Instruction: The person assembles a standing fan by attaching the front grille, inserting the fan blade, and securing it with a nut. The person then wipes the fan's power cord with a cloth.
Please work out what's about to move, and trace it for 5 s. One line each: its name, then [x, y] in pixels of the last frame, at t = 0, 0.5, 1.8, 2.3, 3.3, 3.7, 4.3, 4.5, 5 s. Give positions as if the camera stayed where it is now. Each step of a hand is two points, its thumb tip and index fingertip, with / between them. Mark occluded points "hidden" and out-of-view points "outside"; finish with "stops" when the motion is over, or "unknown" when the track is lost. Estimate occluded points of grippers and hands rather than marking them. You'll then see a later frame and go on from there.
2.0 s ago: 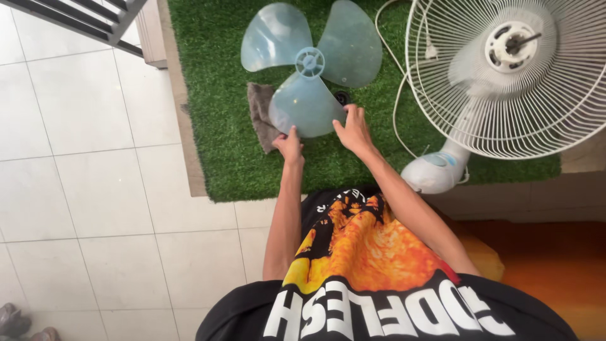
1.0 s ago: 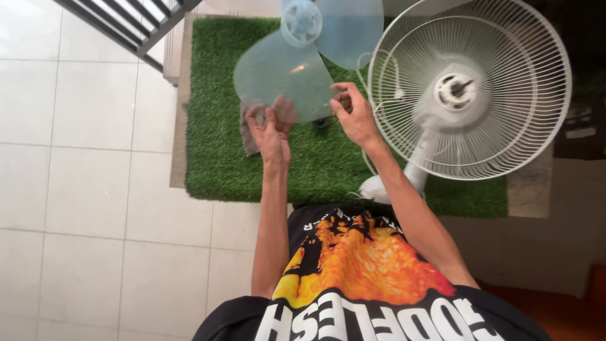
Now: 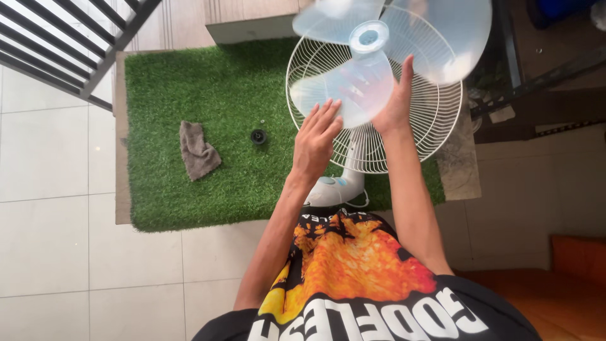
translucent blue fan blade: [369, 39] [381, 58] [358, 70] [356, 70] [341, 79] [321, 81] stops
black blade nut: [259, 137] [259, 137] [259, 137] [259, 137] [259, 137] [237, 130] [231, 128] [229, 130] [194, 132]
left hand: [330, 124]/[342, 119] [318, 139]/[332, 135] [350, 81]/[341, 80] [347, 80]/[338, 78] [288, 95]/[284, 88] [245, 129]/[229, 123] [252, 141]/[242, 126] [254, 139]/[249, 124] [262, 133]/[266, 129]
right hand: [415, 59]/[363, 53] [381, 78]/[367, 73] [360, 93]/[352, 91] [361, 93]/[352, 96] [342, 104]/[359, 82] [261, 137]/[260, 123] [241, 155]/[239, 144] [241, 153]/[241, 143] [254, 138]/[243, 121]

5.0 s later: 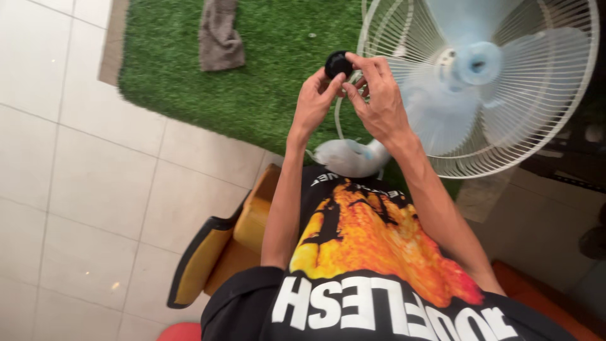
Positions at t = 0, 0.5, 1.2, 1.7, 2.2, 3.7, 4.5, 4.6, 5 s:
translucent blue fan blade: [478, 64] [478, 64] [466, 67] [472, 66] [472, 64] [463, 62] stops
black blade nut: [338, 65] [453, 105] [502, 67] [514, 61] [509, 54] [494, 54] [496, 53] [503, 49] [498, 52]
left hand: [340, 77]/[345, 74] [415, 108]/[420, 101] [443, 81]/[457, 42] [452, 85]/[464, 43] [453, 82]/[465, 41] [452, 76]/[460, 38] stops
right hand: [346, 86]/[348, 59] [420, 115]/[433, 88] [474, 73]/[488, 49] [466, 72]/[480, 47] [455, 54]/[484, 54] [453, 63]/[473, 49] [461, 66]/[472, 41] [459, 58]/[482, 33] [464, 61]/[475, 43]

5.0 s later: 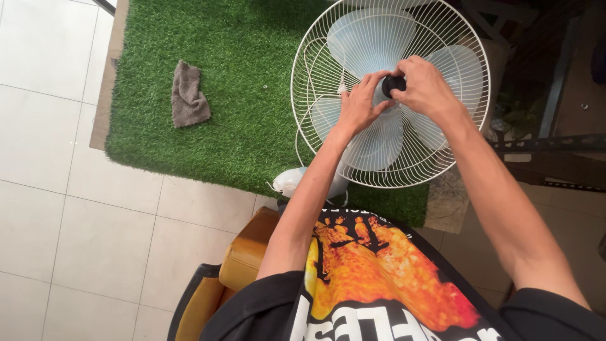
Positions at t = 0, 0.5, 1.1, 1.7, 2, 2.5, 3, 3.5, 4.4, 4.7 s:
right hand: [393, 94]/[399, 77] [390, 83]/[411, 75] [388, 97]/[403, 78] [384, 83]/[409, 86] [390, 87]/[412, 77] [390, 93]/[411, 83] [390, 94]/[409, 79] [396, 99]/[400, 75] [391, 93]/[413, 88] [396, 94]/[407, 79]

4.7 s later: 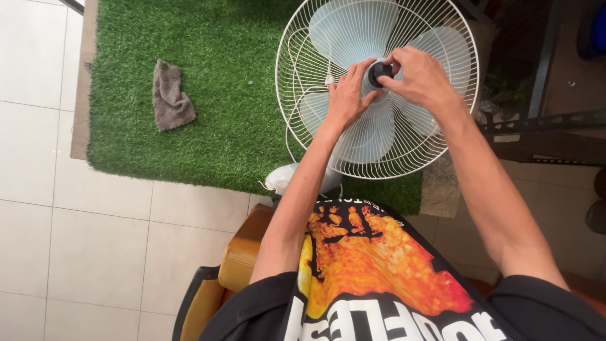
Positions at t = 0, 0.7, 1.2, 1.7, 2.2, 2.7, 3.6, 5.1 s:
right hand: [381, 81]/[392, 66] [371, 76]/[395, 65] [373, 65]/[399, 69] [381, 83]/[391, 61] [381, 74]/[395, 53] [378, 69]/[397, 50] [375, 86]/[389, 55] [377, 74]/[398, 59]

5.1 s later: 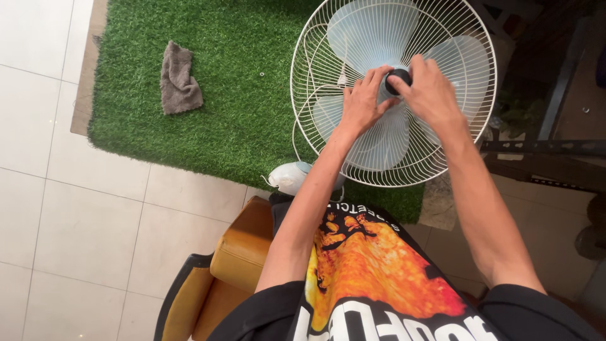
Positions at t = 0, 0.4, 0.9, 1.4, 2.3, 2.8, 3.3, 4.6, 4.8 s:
right hand: [392, 83]/[414, 70] [391, 87]/[414, 72] [393, 83]/[416, 72] [396, 99]/[405, 72] [405, 98]/[394, 79] [400, 96]/[400, 71] [400, 97]/[408, 61] [415, 89]/[440, 61] [410, 90]/[434, 62]

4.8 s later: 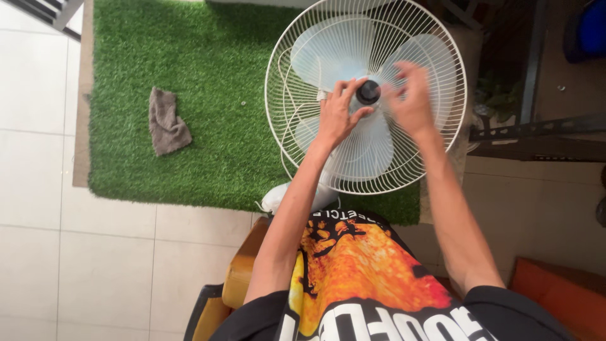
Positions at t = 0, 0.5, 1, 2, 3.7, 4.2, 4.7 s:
translucent blue fan blade: [365, 99] [361, 100] [364, 101] [364, 103] [400, 47] [417, 30] [428, 39]
black blade nut: [368, 92] [365, 93] [367, 92] [367, 98] [406, 36] [422, 20] [426, 50]
white fan with wire grille: [364, 108] [364, 108] [364, 108] [364, 108] [393, 74] [409, 46] [426, 50]
left hand: [370, 111]/[359, 80] [370, 111]/[362, 79] [369, 111]/[358, 75] [369, 121]/[361, 79] [261, 32]/[276, 18] outside [313, 8]/outside
right hand: [379, 89]/[396, 59] [373, 91]/[386, 74] [368, 104]/[370, 84] [360, 105]/[371, 91] [562, 20]/[551, 25] [601, 25]/outside [587, 71]/outside

